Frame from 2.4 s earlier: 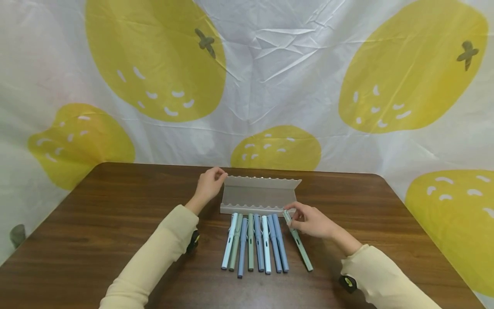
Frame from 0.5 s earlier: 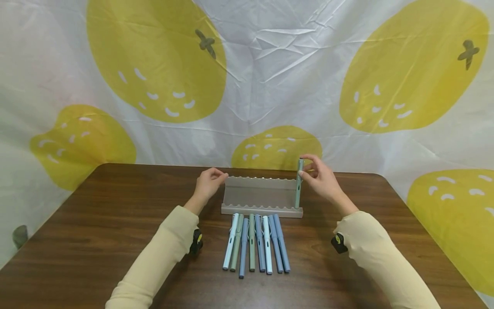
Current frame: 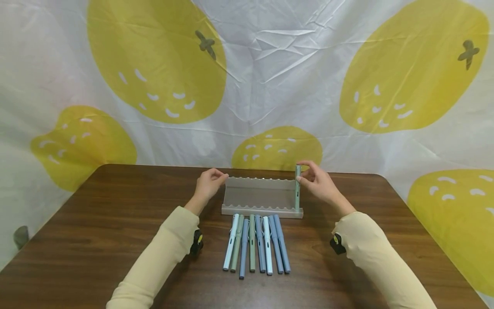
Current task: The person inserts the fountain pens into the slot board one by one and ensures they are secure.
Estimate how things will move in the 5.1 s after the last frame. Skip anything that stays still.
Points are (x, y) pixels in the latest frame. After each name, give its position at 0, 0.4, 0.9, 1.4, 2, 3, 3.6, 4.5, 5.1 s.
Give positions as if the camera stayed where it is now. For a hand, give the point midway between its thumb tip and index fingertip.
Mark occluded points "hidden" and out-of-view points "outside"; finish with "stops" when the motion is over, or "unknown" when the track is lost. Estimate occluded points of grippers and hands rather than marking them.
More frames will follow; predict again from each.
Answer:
blue fountain pen: (282, 244) (282, 244) (282, 244) (282, 244) (282, 244) (282, 244) (295, 245) (299, 247) (296, 233)
right hand: (297, 170) (297, 170) (297, 170) (297, 170) (305, 173) (276, 219) (280, 218) (284, 219) (289, 203)

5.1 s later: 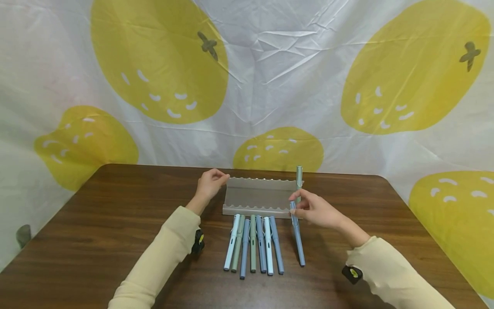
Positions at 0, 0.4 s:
blue fountain pen: (297, 233) (293, 223)

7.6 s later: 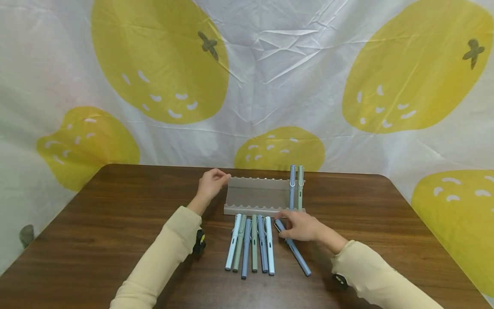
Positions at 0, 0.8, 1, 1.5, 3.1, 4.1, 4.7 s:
blue fountain pen: (293, 248) (290, 231) (288, 223) (286, 212) (288, 186) (285, 187) (285, 189)
right hand: (279, 222) (280, 204) (281, 197) (282, 188) (287, 165) (285, 170) (285, 172)

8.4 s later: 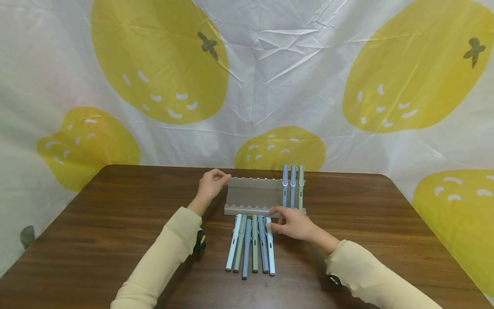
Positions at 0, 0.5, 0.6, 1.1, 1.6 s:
pale blue fountain pen: (270, 246) (274, 248) (276, 248) (287, 248) (287, 245)

